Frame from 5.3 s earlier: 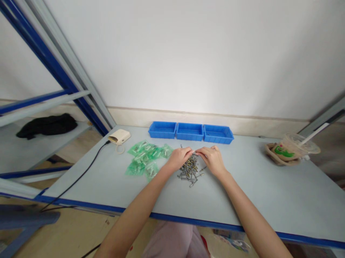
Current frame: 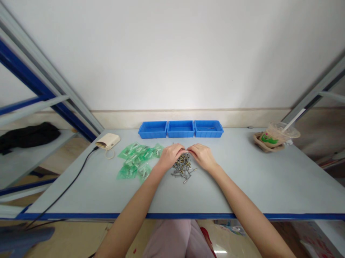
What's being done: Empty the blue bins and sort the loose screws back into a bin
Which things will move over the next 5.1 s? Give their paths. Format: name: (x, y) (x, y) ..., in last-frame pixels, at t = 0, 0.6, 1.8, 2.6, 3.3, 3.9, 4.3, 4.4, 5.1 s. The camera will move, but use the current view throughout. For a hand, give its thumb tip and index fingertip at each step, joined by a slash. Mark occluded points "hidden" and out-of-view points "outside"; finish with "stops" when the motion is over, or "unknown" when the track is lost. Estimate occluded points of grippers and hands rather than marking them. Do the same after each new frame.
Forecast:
silver screw: (187, 150) (188, 149) (189, 151) (188, 150) (189, 151) (202, 121) hidden hidden hidden
silver screw: hidden hidden hidden hidden (193, 171) (193, 171) (193, 171) (192, 170) (190, 152)
left hand: (185, 151)/(183, 151) (186, 151)/(185, 150) (186, 152)/(183, 154) (185, 150)/(184, 153) (187, 151)/(185, 153) (180, 145)/(177, 153) (181, 146)/(177, 154) (181, 147)/(177, 154) (186, 152)/(184, 153)
right hand: (189, 152)/(188, 152) (190, 151)/(187, 151) (190, 152)/(188, 149) (190, 151)/(188, 151) (190, 151)/(189, 151) (203, 125)/(203, 124) (194, 172)/(192, 167) (193, 171)/(192, 169) (190, 152)/(189, 152)

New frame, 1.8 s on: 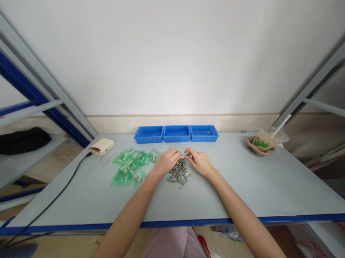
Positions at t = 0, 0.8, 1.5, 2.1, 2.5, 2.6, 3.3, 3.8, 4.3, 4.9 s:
silver screw: (185, 156) (184, 155) (185, 156) (197, 126) hidden hidden hidden hidden hidden hidden
silver screw: hidden hidden (189, 176) (189, 176) (189, 176) (188, 175) (186, 156) stops
left hand: (182, 157)/(179, 159) (181, 155)/(180, 158) (183, 156)/(181, 158) (176, 150)/(173, 158) (177, 151)/(173, 159) (178, 152)/(174, 159) (182, 157)/(181, 158) stops
right hand: (186, 157)/(184, 154) (186, 156)/(185, 155) (186, 156)/(185, 156) (198, 130)/(199, 129) (191, 177)/(188, 172) (189, 176)/(188, 174) (186, 156)/(185, 156) stops

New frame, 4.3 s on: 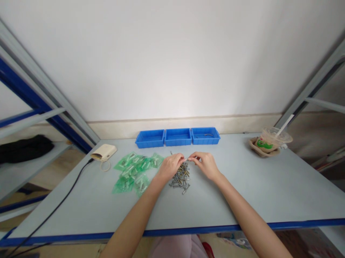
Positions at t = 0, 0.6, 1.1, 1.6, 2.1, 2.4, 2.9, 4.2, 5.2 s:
silver screw: (188, 159) (189, 159) (188, 158) (188, 160) (188, 159) (198, 136) hidden hidden hidden
small silver threaded sleeve: (184, 159) (185, 158) (184, 158) (181, 156) (177, 153) (175, 152) hidden (181, 156) (181, 156)
left hand: (185, 159)/(183, 161) (184, 160)/(184, 161) (184, 160)/(183, 163) (184, 160)/(182, 163) (185, 159)/(181, 165) (176, 153)/(175, 160) (178, 155)/(176, 162) (181, 157)/(181, 158) (180, 156)/(181, 157)
right hand: (190, 158)/(189, 160) (189, 158)/(189, 159) (188, 161)/(186, 159) (188, 162)/(187, 160) (188, 161)/(187, 160) (198, 137)/(198, 137) (184, 164)/(181, 162) (185, 157)/(183, 156) (185, 157)/(184, 157)

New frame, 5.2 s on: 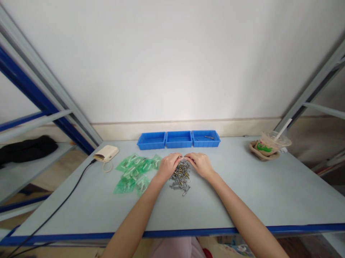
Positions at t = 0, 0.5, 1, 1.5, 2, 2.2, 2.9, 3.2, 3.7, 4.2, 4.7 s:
silver screw: (184, 158) (185, 159) (193, 143) hidden hidden hidden hidden hidden hidden hidden hidden
silver screw: hidden hidden hidden hidden (182, 163) (184, 160) (187, 151) stops
small silver threaded sleeve: (182, 158) (182, 159) (175, 147) (174, 143) (177, 147) (179, 147) (184, 152) stops
left hand: (181, 158)/(182, 159) (181, 159)/(181, 162) (175, 148)/(174, 154) (174, 144)/(175, 151) (178, 148)/(176, 154) (180, 149)/(178, 150) (184, 152)/(185, 151) (184, 151)/(185, 151) (184, 152)/(185, 153) (186, 152)/(185, 155) (184, 152)/(184, 152)
right hand: (186, 159)/(184, 159) (185, 160)/(184, 159) (194, 142)/(193, 143) (184, 161)/(181, 160) (184, 164)/(183, 163) (186, 158)/(186, 158) (188, 151)/(187, 151) stops

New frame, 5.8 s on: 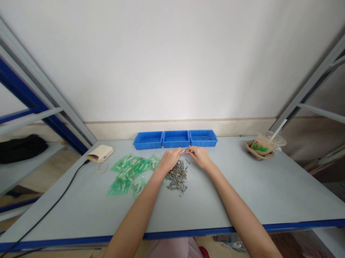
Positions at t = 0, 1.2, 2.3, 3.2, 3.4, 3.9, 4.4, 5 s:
silver screw: hidden (180, 159) (185, 151) (186, 151) (186, 152) hidden hidden hidden
right hand: (187, 152)/(185, 152) (183, 158)/(183, 156) (186, 153)/(184, 151) (186, 152)/(185, 152) (185, 152)/(185, 152) (198, 134)/(198, 132) (188, 160)/(188, 159) (184, 165)/(182, 162)

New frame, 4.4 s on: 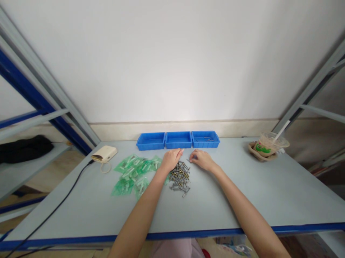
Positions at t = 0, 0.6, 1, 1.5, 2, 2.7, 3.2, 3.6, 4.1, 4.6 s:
silver screw: hidden hidden hidden (185, 164) (189, 152) stops
right hand: (191, 161)/(191, 160) (187, 166)/(185, 162) (182, 163)/(180, 161) (186, 161)/(186, 162) (189, 154)/(188, 152) stops

